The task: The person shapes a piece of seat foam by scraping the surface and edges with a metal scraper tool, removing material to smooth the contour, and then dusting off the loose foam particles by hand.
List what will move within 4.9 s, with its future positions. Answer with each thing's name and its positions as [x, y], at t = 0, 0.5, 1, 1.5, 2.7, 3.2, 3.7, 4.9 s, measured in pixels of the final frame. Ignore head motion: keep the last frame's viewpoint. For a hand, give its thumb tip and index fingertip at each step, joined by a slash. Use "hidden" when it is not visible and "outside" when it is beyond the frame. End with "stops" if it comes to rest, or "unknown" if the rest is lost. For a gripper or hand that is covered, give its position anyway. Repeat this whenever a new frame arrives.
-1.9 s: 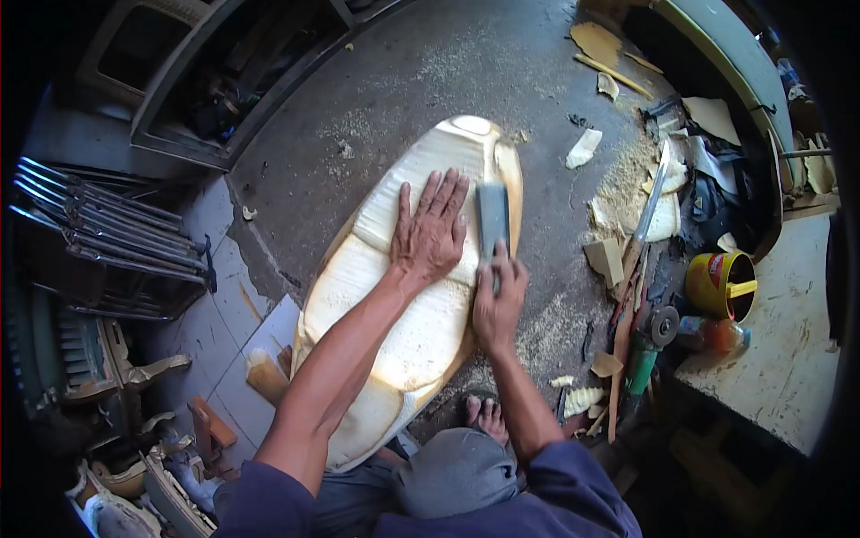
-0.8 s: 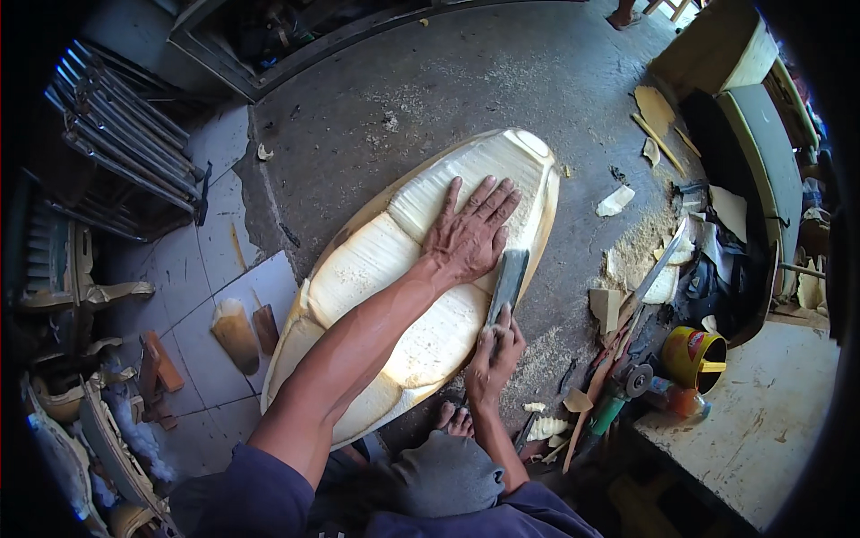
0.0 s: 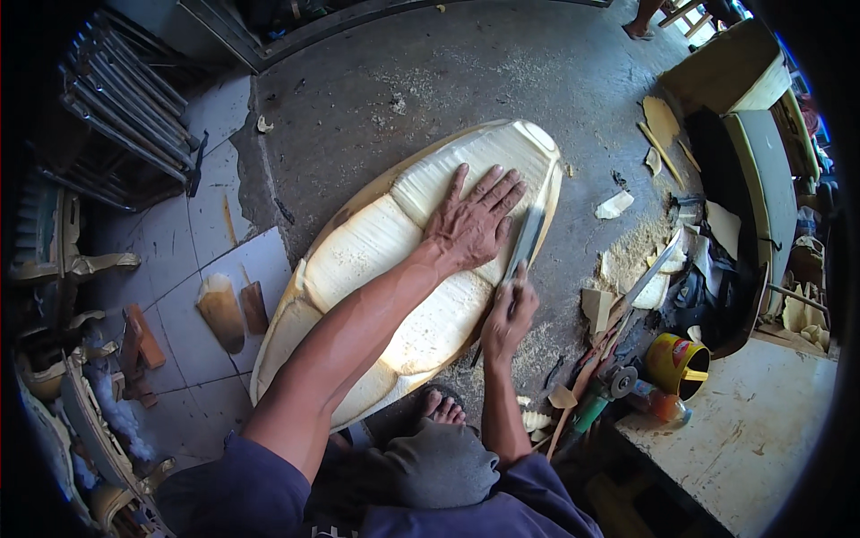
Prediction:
flat metal scraper: [524, 246] [510, 285] [513, 269] [548, 224] [519, 260] [544, 212] [576, 158] [531, 232]
cream motorcycle seat foam: [410, 272] [413, 271] [415, 264] [419, 265] hidden [418, 262] [429, 261] [432, 259]
right hand: [505, 286]/[520, 266] [490, 318]/[505, 299] [492, 311]/[494, 303] [530, 261]/[531, 258] [497, 298]/[512, 276] [525, 253]/[533, 238] [572, 188]/[566, 193] [509, 271]/[528, 252]

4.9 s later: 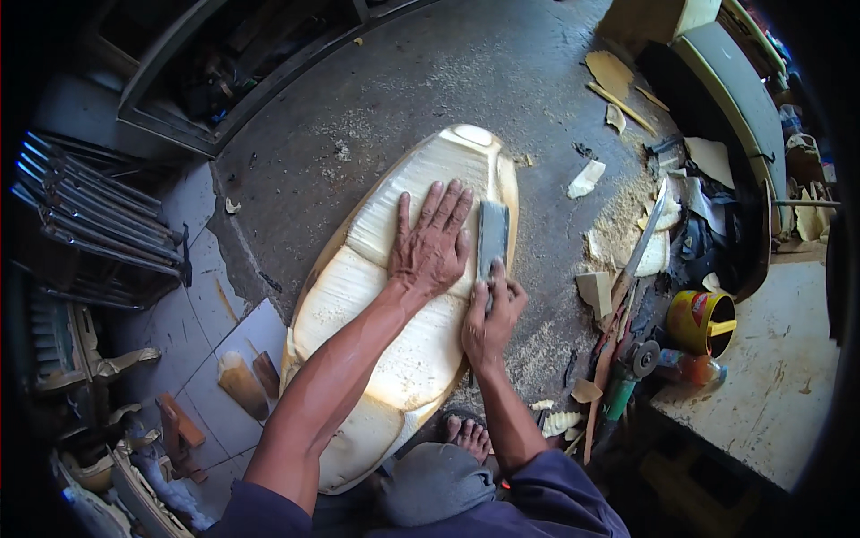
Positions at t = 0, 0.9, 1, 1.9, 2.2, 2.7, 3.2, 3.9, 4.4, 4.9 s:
flat metal scraper: [493, 241] [508, 191] [501, 195] [486, 206] [504, 195] [510, 173] [501, 161] [469, 249] [482, 196] [494, 173]
left hand: [459, 237]/[467, 195] [445, 224]/[450, 182] [443, 225]/[448, 183] unknown
right hand: [481, 287]/[497, 262] [487, 242]/[499, 229] [485, 245]/[498, 232] [476, 253]/[486, 238] [491, 239]/[499, 228] [493, 212]/[502, 201] [484, 203]/[494, 192] [464, 286]/[473, 266] [478, 240]/[486, 224] [482, 211]/[490, 199]

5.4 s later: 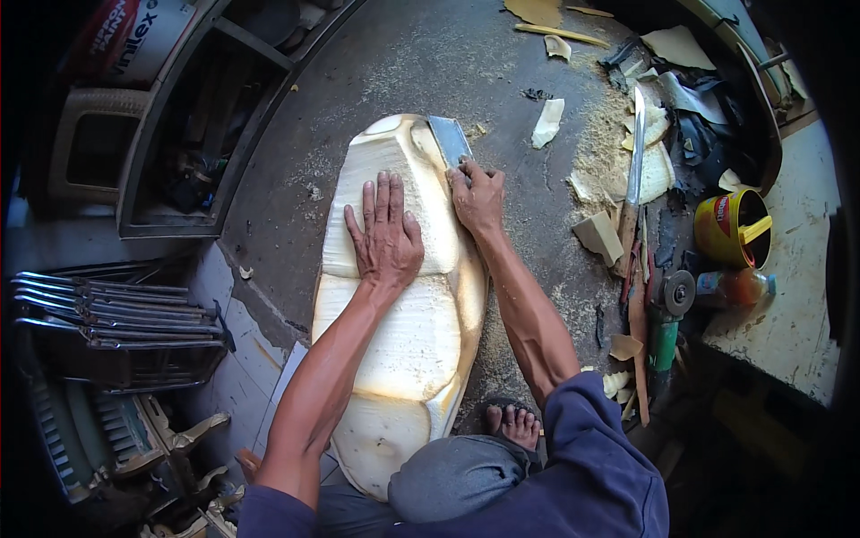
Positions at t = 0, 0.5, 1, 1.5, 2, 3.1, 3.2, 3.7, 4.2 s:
flat metal scraper: [451, 144] [433, 174] [433, 230] [438, 261] [438, 239] [448, 136] [424, 194] [428, 225] [414, 188]
cream motorcycle seat foam: [399, 293] [385, 295] [382, 294] [380, 293] [380, 293] [397, 295] [394, 295] [377, 296] [376, 297]
right hand: [448, 184]/[455, 172] [440, 220]/[449, 200] [442, 275]/[453, 246] [443, 296]/[451, 268] [442, 275]/[451, 248] [441, 177]/[448, 167] [432, 235]/[440, 213] [436, 256]/[445, 231] [423, 219]/[429, 198]

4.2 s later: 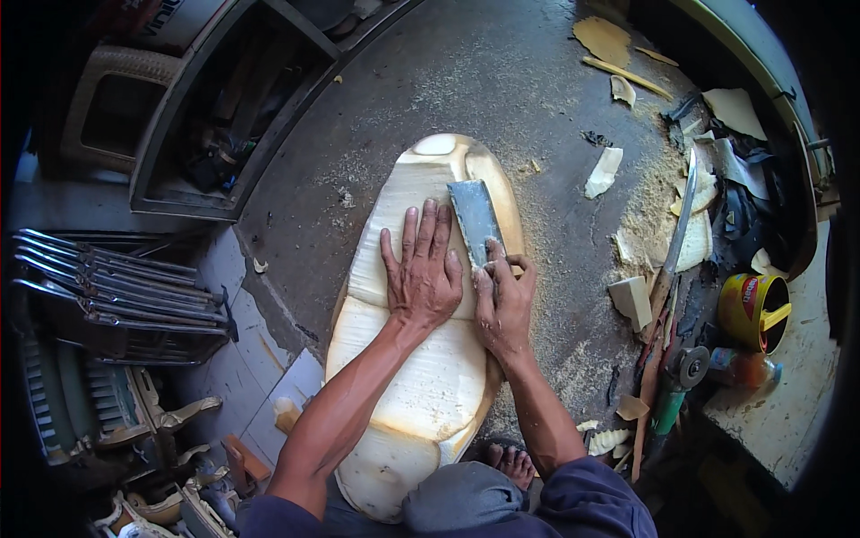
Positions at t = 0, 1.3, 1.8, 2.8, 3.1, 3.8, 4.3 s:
flat metal scraper: [477, 222] [491, 302] [496, 310] [513, 281] [514, 289] [473, 364] [500, 296]
right hand: [481, 257]/[490, 234] [484, 330]/[500, 300] [486, 354]/[507, 325] [493, 340]/[513, 315] [496, 347]/[516, 320] [471, 403]/[492, 373] [487, 353]/[503, 325]

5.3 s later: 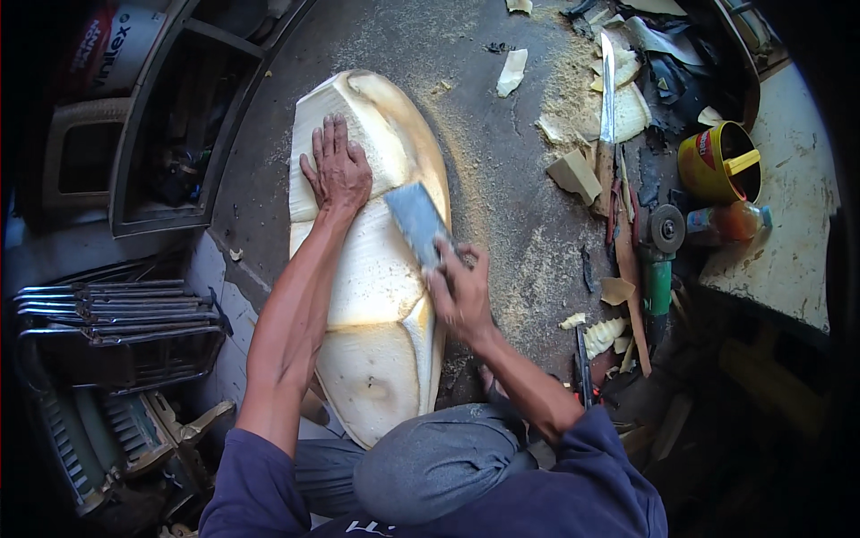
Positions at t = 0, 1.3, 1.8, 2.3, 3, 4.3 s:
flat metal scraper: [419, 225] [418, 272] [420, 277] [427, 195] [415, 291] [409, 280]
right hand: [433, 285]/[443, 252] [432, 311]/[437, 291] [431, 317]/[439, 284] [437, 245]/[446, 223] [426, 326]/[430, 307] [429, 319]/[434, 302]

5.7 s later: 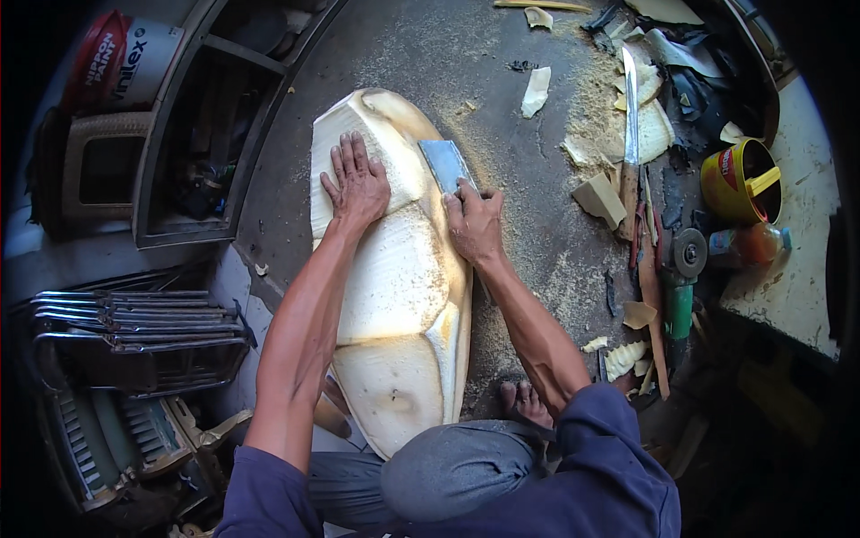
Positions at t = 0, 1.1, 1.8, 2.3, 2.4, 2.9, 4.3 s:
flat metal scraper: [447, 168] [443, 208] [420, 211] [428, 290] [435, 218] [440, 178] [424, 225]
right hand: [448, 210]/[455, 205] [443, 263]/[451, 245] [436, 257]/[449, 231] [430, 326]/[444, 292] [441, 259]/[454, 235] [437, 227]/[451, 206] [433, 270]/[446, 242]

